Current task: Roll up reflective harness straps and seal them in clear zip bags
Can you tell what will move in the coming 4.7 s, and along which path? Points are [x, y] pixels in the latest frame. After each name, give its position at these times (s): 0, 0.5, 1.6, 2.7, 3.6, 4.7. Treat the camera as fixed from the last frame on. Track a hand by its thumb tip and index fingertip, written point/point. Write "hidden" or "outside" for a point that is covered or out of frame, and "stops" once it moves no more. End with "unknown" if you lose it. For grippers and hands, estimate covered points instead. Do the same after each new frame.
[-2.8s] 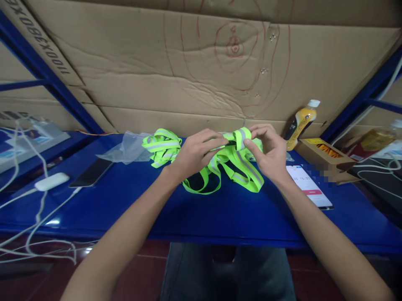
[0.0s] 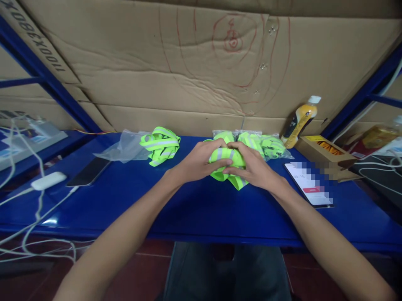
neon green reflective harness: [227, 166] [228, 165] [231, 165] [217, 155] [233, 165] [233, 161]
left hand: [236, 163]/[228, 157] [238, 175]/[234, 156] [239, 162]/[232, 154] [224, 161]/[222, 151] [237, 166]/[228, 170] [235, 152]/[232, 146]
right hand: [221, 173]/[224, 150] [232, 158]/[228, 142] [232, 151]/[233, 156] [226, 171]/[216, 146] [238, 171]/[233, 158] [229, 175]/[235, 162]

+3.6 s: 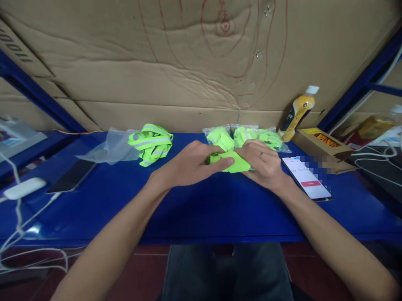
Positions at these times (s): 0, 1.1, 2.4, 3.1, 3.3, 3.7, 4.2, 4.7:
left hand: [234, 162]/[224, 167] [232, 148]/[228, 142] [233, 143]/[225, 151] [234, 145]/[222, 148] [241, 151]/[227, 151] [237, 154]/[233, 153] [217, 140]/[224, 129] [235, 165]/[234, 136]
right hand: [235, 167]/[229, 155] [226, 173]/[232, 158] [250, 139]/[234, 145] [232, 148]/[233, 132] [241, 138]/[232, 140] [234, 143]/[225, 147] [235, 145]/[228, 141] [231, 154]/[231, 135]

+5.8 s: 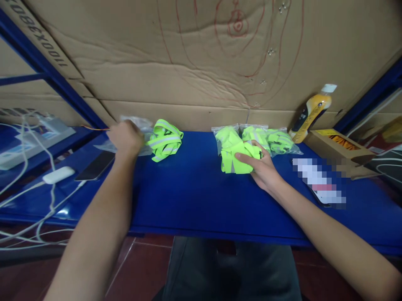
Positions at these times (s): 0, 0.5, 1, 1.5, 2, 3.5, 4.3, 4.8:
neon green reflective harness: [239, 157] [260, 143] [251, 147] [241, 156] [239, 157] [212, 162] [204, 160] [208, 158]
clear zip bag: [129, 137] [217, 135] [210, 149] [201, 159] [206, 165] [207, 162] [203, 160] [205, 159]
left hand: [147, 118]/[136, 130] [212, 143]/[214, 144] [230, 161]/[236, 153] [238, 173]/[232, 143] [244, 175]/[231, 148] [231, 166]/[232, 152] [234, 162]/[239, 135] [222, 175]/[219, 142]
right hand: [235, 154]/[246, 143] [260, 137]/[263, 129] [246, 144]/[260, 134] [232, 153]/[245, 144] [229, 156]/[241, 147] [225, 161]/[228, 164] [215, 170]/[221, 172] [223, 158]/[225, 160]

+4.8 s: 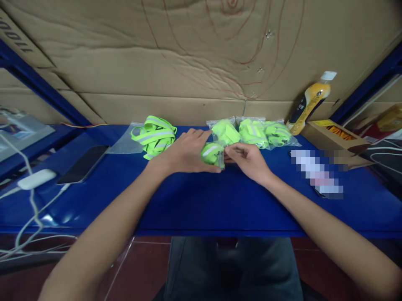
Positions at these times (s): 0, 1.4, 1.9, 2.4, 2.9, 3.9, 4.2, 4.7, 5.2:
neon green reflective harness: [204, 154] [221, 155] [222, 159] [220, 160] [221, 164] [227, 168] [219, 176] [221, 166] [228, 149]
clear zip bag: [201, 155] [220, 152] [221, 156] [220, 157] [220, 161] [225, 166] [219, 174] [220, 164] [228, 145]
left hand: [220, 171]/[216, 136] [229, 139]/[226, 129] [218, 127]/[220, 128] [212, 122]/[216, 133] [220, 130]/[215, 136] [224, 134]/[225, 143] [211, 125]/[208, 138] [216, 134]/[214, 140] [226, 148]/[227, 141]
right hand: [221, 153]/[222, 155] [233, 133]/[233, 141] [235, 131]/[239, 136] [240, 127]/[239, 138] [236, 133]/[236, 138] [235, 134]/[236, 140] [226, 142]/[230, 147] [235, 136]/[238, 142] [250, 124]/[250, 127]

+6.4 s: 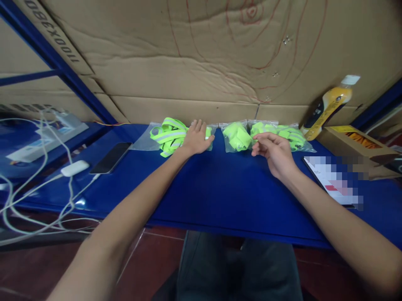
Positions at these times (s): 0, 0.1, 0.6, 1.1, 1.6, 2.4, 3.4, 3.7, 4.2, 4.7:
neon green reflective harness: [202, 136] [203, 136] [211, 136] [210, 140] [208, 133] stops
clear zip bag: [202, 137] [203, 137] [211, 136] [209, 140] [207, 133] stops
neon green reflective harness: [169, 135] [169, 135] [169, 135] [169, 135] [169, 135] [216, 118] [231, 132] [253, 121] [231, 131] [230, 134]
left hand: [212, 135]/[204, 123] [214, 138]/[205, 125] [224, 133]/[212, 123] [221, 139]/[214, 127] [209, 124]/[204, 117] [206, 101]/[213, 112] [231, 132]/[231, 124] [230, 130]/[230, 115] [236, 126]/[234, 121] [238, 126]/[234, 121]
right hand: [255, 138]/[255, 139] [256, 137]/[256, 137] [251, 138]/[249, 140] [234, 159]/[234, 143] [234, 159]/[235, 143] [241, 142]/[239, 139] [236, 129]/[240, 127] [259, 118]/[260, 109] [237, 140]/[237, 123] [237, 145]/[242, 140]

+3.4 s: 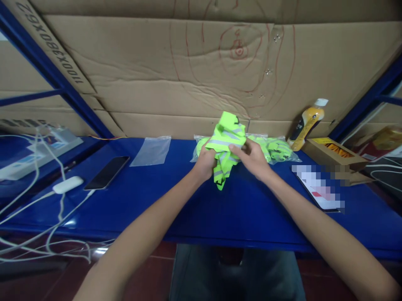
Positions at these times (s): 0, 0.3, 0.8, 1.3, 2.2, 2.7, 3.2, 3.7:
neon green reflective harness: [225, 148] [244, 139] [226, 148] [225, 150] [230, 161] [233, 167] [233, 163] [237, 167]
left hand: [226, 147]/[226, 140] [225, 146]/[225, 132] [230, 142]/[228, 137] [232, 143]/[228, 137] [224, 149]/[225, 146] [232, 155]/[227, 142] [217, 143]/[217, 146] [246, 164]/[249, 143]
right hand: [230, 146]/[234, 143] [249, 135]/[250, 127] [231, 155]/[230, 139] [232, 159]/[236, 153] [235, 158]/[237, 134] [246, 156]/[232, 141] [243, 150]/[241, 145] [247, 148]/[238, 144]

